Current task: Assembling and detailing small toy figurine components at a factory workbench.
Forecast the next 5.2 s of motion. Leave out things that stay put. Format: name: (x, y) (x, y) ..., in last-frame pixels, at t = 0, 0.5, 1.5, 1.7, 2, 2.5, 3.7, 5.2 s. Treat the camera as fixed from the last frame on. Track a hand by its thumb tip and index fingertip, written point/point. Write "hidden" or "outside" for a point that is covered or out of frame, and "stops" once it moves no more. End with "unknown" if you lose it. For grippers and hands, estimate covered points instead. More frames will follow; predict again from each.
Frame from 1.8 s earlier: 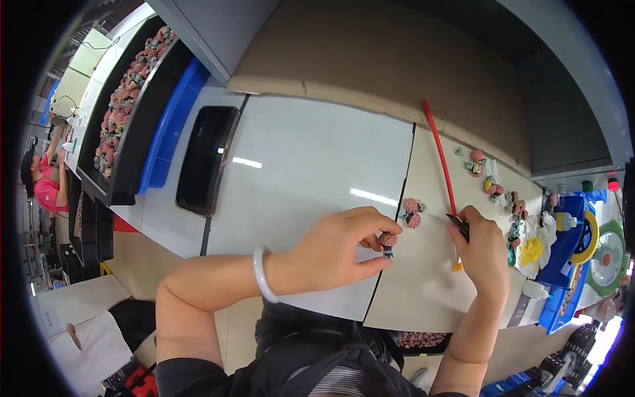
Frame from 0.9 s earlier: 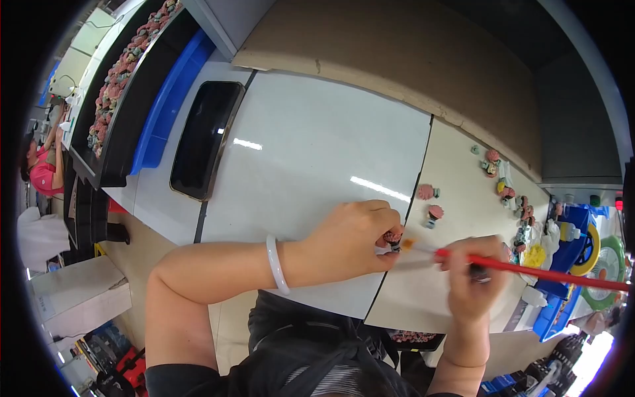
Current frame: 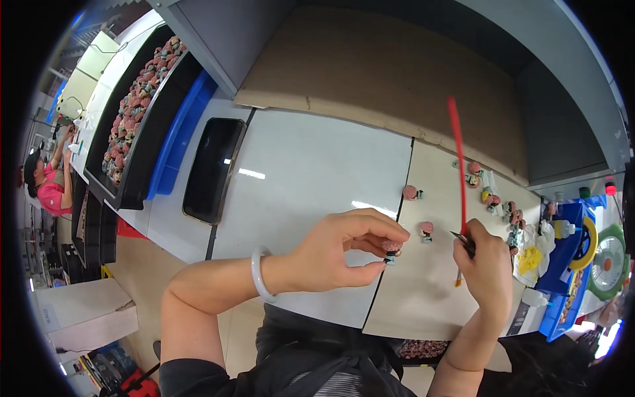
red-handled paintbrush: (462, 189) (443, 190) (504, 262) (511, 249) (532, 215) (455, 189) stops
black craft knife: (466, 244) (473, 252) (490, 273) (459, 257) (489, 246) (428, 272) (410, 273) (408, 277)
pink-haired toy figurine: (392, 251) (383, 253) (387, 256) (387, 256) (392, 256) (398, 262) (396, 274) hidden
left hand: (380, 268)/(399, 241) (373, 271)/(384, 233) (380, 271)/(387, 249) (381, 272)/(385, 251) (381, 271)/(390, 248) (384, 280)/(405, 247) (381, 290)/(405, 261) unknown
right hand: (461, 242)/(470, 242) (439, 235)/(447, 228) (461, 254)/(467, 252) (440, 244)/(450, 243) (471, 236)/(479, 236) (406, 273)/(424, 264) (393, 281)/(416, 275) (392, 285)/(415, 279)

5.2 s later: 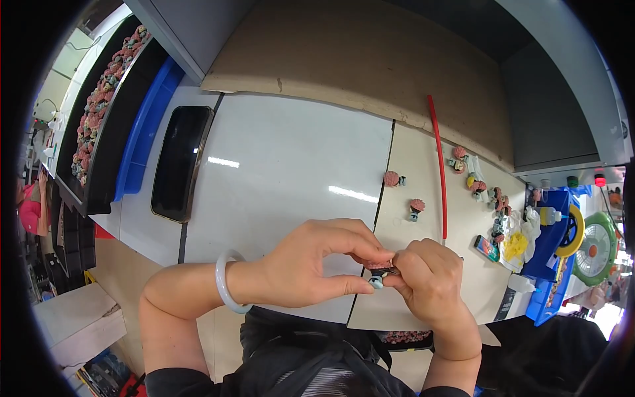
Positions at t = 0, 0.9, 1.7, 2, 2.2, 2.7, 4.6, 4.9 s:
red-handled paintbrush: (442, 175) (442, 175) (503, 278) (503, 278) (507, 178) (440, 175) stops
black craft knife: (393, 271) (401, 271) (459, 283) (448, 279) (465, 229) (398, 262) (392, 271) (457, 219)
pink-haired toy figurine: hidden (381, 271) (365, 247) (372, 251) (375, 257) (377, 259) (374, 270) (375, 254)
right hand: (376, 279)/(401, 272) (384, 273)/(409, 261) (426, 255)/(435, 253) (425, 245)/(430, 249) (456, 224)/(463, 220) (381, 268)/(403, 260) (373, 279)/(404, 268) (445, 226)/(459, 219)

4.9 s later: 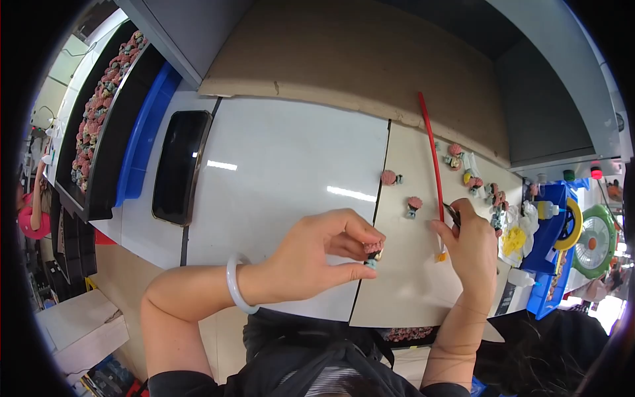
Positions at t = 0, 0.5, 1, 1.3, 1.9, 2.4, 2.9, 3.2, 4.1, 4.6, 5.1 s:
red-handled paintbrush: (438, 175) (498, 284) (469, 163) (451, 179) stops
black craft knife: (454, 215) (443, 277) (476, 214) (436, 210) (427, 205) (419, 268) (423, 263) (397, 265) (392, 276) stops
pink-haired toy figurine: (413, 206) (413, 206) (413, 206) (413, 206) (413, 206) (388, 254) (381, 253) (383, 254) (380, 269) stops
left hand: (367, 280)/(372, 245) (366, 281)/(363, 253) (369, 282)/(374, 252) (360, 266)/(366, 234) (134, 120)/(125, 86) (379, 256)/(383, 226) (370, 274)/(382, 243) (373, 279)/(388, 237) (370, 290)/(386, 253) stops
right hand: (443, 223)/(457, 216) (429, 256)/(433, 260) (464, 215)/(473, 212) (429, 213)/(440, 207) (408, 223)/(423, 195) (367, 280)/(392, 240) (381, 280)/(408, 249) (383, 268)/(401, 263) (374, 281)/(401, 271) stops

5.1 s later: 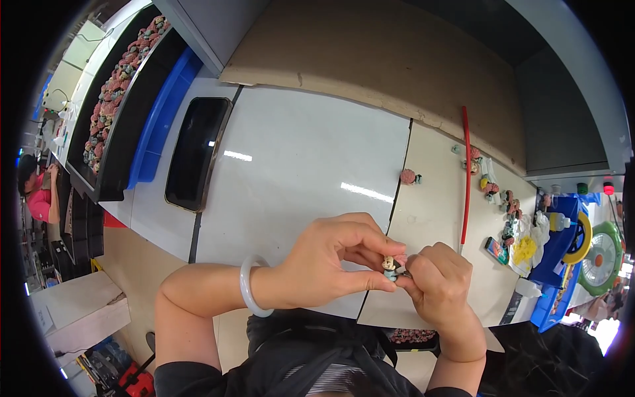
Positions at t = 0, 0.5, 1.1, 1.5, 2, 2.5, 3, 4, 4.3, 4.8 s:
red-handled paintbrush: (468, 183) (468, 183) (493, 229) (514, 264) (517, 277) (523, 197) (449, 190) stops
black craft knife: (405, 274) (407, 271) (491, 240) (483, 265) (492, 278) (482, 236) (430, 246) (445, 227) (433, 254) (433, 254)
pink-haired toy figurine: (394, 267) (397, 263) (383, 237) (382, 243) (386, 245) (386, 249) (388, 247) (391, 257) (375, 234) (374, 222)
left hand: (384, 286)/(402, 250) (386, 286)/(393, 250) (381, 254)/(385, 232) (382, 257)/(381, 237) (385, 262)/(385, 237) (387, 266)/(396, 244) (384, 265)/(403, 235) (393, 285)/(395, 245) (384, 264)/(387, 232) (386, 265)/(391, 240)
right hand: (387, 280)/(414, 271) (387, 280)/(415, 268) (475, 225)/(480, 223) (458, 241)/(466, 241) (476, 250)/(482, 253) (474, 225)/(480, 225) (416, 248)/(426, 240) (430, 235)/(430, 240) (515, 229)/(512, 193) (542, 392)/(583, 359)

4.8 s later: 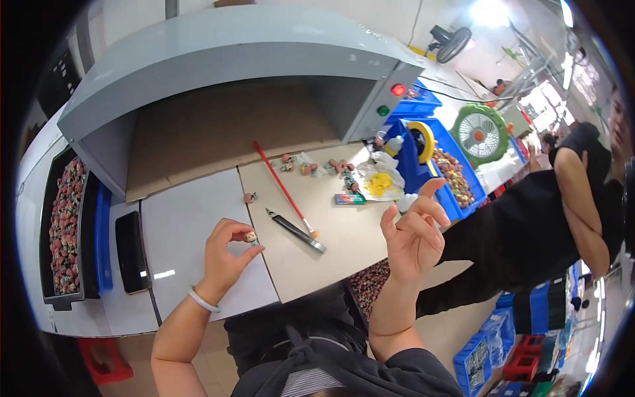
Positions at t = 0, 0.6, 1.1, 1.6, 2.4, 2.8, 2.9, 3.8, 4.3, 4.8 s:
left hand: (261, 249)/(250, 232) (295, 326)/(290, 303) (263, 299)/(253, 284) (353, 265)/(352, 235) (380, 303)/(378, 284) (381, 304)/(379, 286) (381, 303)/(378, 285) (348, 316)/(339, 300) (338, 326)/(339, 318) (314, 329)/(318, 320)
right hand: (432, 225)/(441, 177) (353, 279)/(353, 270) (460, 70)/(464, 65) (367, 271)/(340, 265) (382, 276)/(345, 288) (383, 279)/(345, 290) (382, 280)/(344, 292) (352, 330)/(346, 320) outside (437, 349)/(441, 320)

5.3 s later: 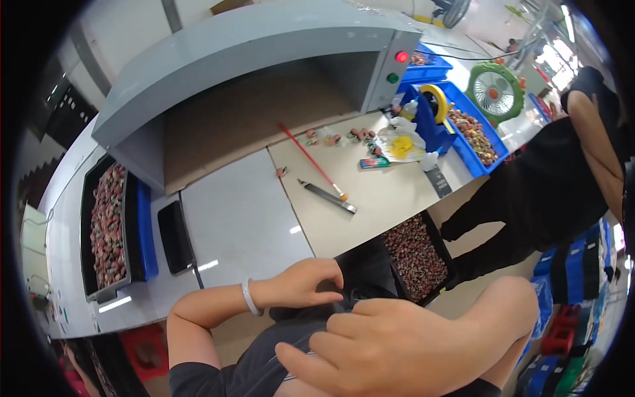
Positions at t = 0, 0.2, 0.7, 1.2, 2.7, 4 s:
red-handled paintbrush: (313, 162) (313, 162) (313, 162) (313, 162) (381, 172) (359, 170)
pink-haired toy figurine: (282, 172) (282, 172) (285, 173) hidden (295, 213) (290, 201)
left hand: (339, 295)/(337, 284) (314, 247)/(321, 237) (285, 182)/(284, 171) (286, 195)/(293, 175) (302, 223)/(293, 203) (283, 203)/(296, 197)
right hand: (336, 376)/(306, 364) (330, 343)/(310, 321) (363, 242)/(362, 230) (342, 215)/(340, 197) (339, 202)/(339, 197) (359, 200)/(358, 195)

